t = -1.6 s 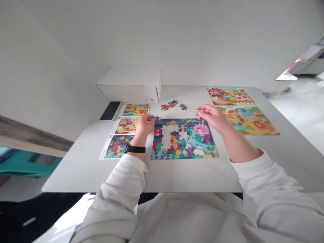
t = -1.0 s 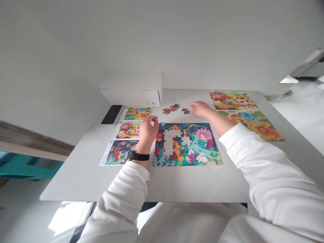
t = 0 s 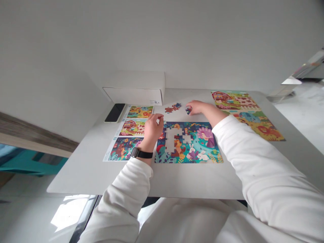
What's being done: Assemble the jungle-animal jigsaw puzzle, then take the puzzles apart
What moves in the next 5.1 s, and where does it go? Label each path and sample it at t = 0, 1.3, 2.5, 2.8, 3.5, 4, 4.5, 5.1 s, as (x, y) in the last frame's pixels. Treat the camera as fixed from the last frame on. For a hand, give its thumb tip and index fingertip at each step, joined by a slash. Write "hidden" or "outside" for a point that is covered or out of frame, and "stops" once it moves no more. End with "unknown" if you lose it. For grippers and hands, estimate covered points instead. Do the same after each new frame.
dark blue multicolored jigsaw piece: (188, 110) (197, 128) (195, 127) (196, 127) (190, 131) (185, 129) (181, 126) (182, 128)
left hand: (161, 118)/(164, 117) (170, 122)/(172, 123) (167, 118)/(167, 120) (166, 116)/(164, 122) (184, 130)/(179, 135) (179, 129)/(176, 134) (175, 126)/(172, 130) (175, 128)/(173, 132)
right hand: (190, 116)/(185, 110) (197, 128)/(198, 126) (197, 128)/(198, 127) (197, 128)/(197, 127) (193, 132)/(193, 130) (195, 128)/(194, 128) (207, 118)/(205, 131) (206, 119)/(205, 129)

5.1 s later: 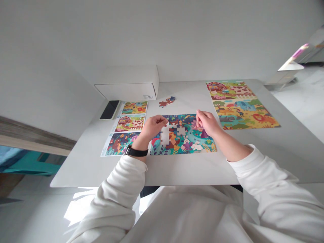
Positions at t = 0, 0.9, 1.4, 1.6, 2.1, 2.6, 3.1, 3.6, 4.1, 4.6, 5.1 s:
dark blue multicolored jigsaw piece: (173, 119) (172, 124) (172, 124) (172, 124) (172, 121) (178, 122) (178, 122) (163, 119) (175, 124) (167, 127) (164, 131)
left hand: (168, 121)/(166, 125) (167, 124)/(166, 127) (166, 124)/(166, 127) (166, 124)/(166, 127) (167, 121)/(166, 126) (173, 123)/(170, 127) (173, 123)/(171, 127) (160, 115)/(159, 120) (172, 124)/(170, 126) (164, 128)/(165, 126) (161, 131)/(161, 129)
right hand: (197, 109)/(198, 120) (191, 114)/(192, 122) (190, 115)/(191, 123) (189, 115)/(191, 123) (187, 119)/(189, 125) (185, 123)/(185, 124) (186, 123)/(189, 127) (186, 124)/(189, 127) (184, 126)/(188, 129) (183, 126)/(184, 129) (183, 127)/(184, 129)

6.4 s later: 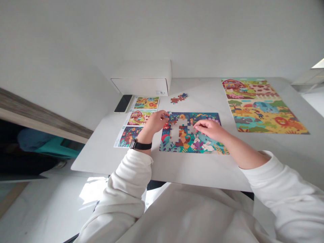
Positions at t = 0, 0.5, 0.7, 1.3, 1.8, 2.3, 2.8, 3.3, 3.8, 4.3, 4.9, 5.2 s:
left hand: (167, 119)/(169, 117) (171, 119)/(171, 116) (174, 124)/(174, 118) (173, 125)/(175, 121) (172, 124)/(175, 122) (169, 123)/(171, 117) (169, 122)/(172, 120) (169, 121)/(172, 120) (169, 120)/(171, 119) (167, 118)/(166, 109) (164, 115)/(164, 108) (168, 118)/(166, 115)
right hand: (194, 128)/(193, 130) (194, 128)/(193, 130) (194, 128)/(193, 130) (194, 129)/(193, 130) (194, 128)/(193, 130) (182, 124)/(179, 122) (179, 124)/(177, 122) (180, 124)/(175, 122) (180, 124)/(176, 123) (180, 123)/(177, 123) (195, 102)/(193, 103) (207, 97)/(207, 97)

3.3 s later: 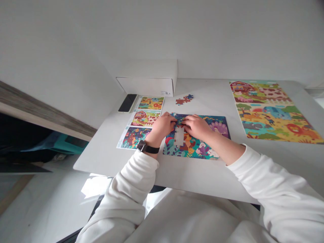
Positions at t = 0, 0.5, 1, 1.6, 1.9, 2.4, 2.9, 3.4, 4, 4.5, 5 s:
blue and teal jigsaw piece: (173, 115) (173, 115) (173, 115) (173, 115) (173, 117) (177, 116) (195, 123) (200, 126) stops
left hand: (174, 123)/(177, 122) (174, 122)/(176, 121) (172, 120)/(171, 111) (168, 117)/(170, 109) (173, 120)/(171, 117) (172, 116)/(173, 116) (192, 123)/(187, 122) (195, 124)/(191, 123) (191, 118)/(188, 126) (194, 125)/(192, 128) (194, 123)/(191, 128)
right hand: (185, 126)/(180, 124) (185, 127)/(181, 125) (186, 125)/(182, 125) (202, 105)/(200, 105) (217, 101)/(216, 100) (220, 118)/(218, 117) (206, 122)/(205, 120) (203, 127)/(202, 126) (204, 124)/(206, 124) (204, 122)/(207, 124) (202, 126)/(205, 128)

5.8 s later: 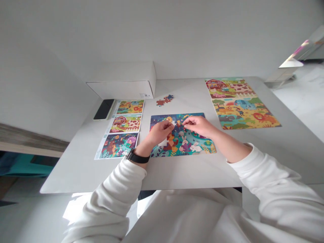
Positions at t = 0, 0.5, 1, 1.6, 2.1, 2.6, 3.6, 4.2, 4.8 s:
left hand: (174, 127)/(171, 132) (173, 126)/(173, 125) (175, 135)/(177, 128) (177, 135)/(177, 130) (176, 135)/(177, 129) (176, 135)/(176, 130) (170, 129)/(170, 123) (168, 128)/(169, 124) (156, 115)/(158, 119)
right hand: (183, 127)/(183, 126) (183, 128)/(183, 128) (183, 129)/(182, 129) (185, 129)/(183, 127) (185, 131)/(183, 130) (186, 131)/(183, 131) (186, 130)/(183, 125) (188, 127)/(185, 123) (177, 103)/(177, 99)

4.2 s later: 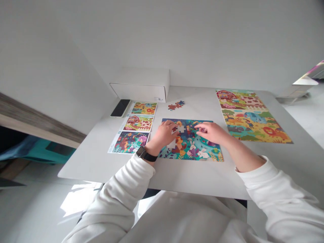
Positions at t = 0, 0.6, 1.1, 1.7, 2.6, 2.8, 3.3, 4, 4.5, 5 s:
navy jigsaw piece with an orange patch: (181, 103) (181, 103) (181, 102) (193, 122) (190, 130) (189, 130) (172, 121) (184, 122) (188, 121) (184, 123)
left hand: (177, 131)/(178, 127) (168, 118)/(169, 122) (166, 116)/(166, 117) (171, 115)/(173, 121) (184, 132)/(183, 135) (184, 131)/(183, 134) (170, 119)/(170, 118) (169, 125)/(171, 121) (168, 125)/(171, 121) (180, 129)/(178, 127)
right hand: (197, 133)/(194, 129) (188, 109)/(188, 105) (179, 106)/(183, 102) (196, 128)/(196, 115) (193, 139)/(190, 126) (193, 138)/(190, 128) (197, 135)/(195, 127) (189, 127)/(188, 124) (191, 125)/(189, 121) (188, 127)/(186, 122)

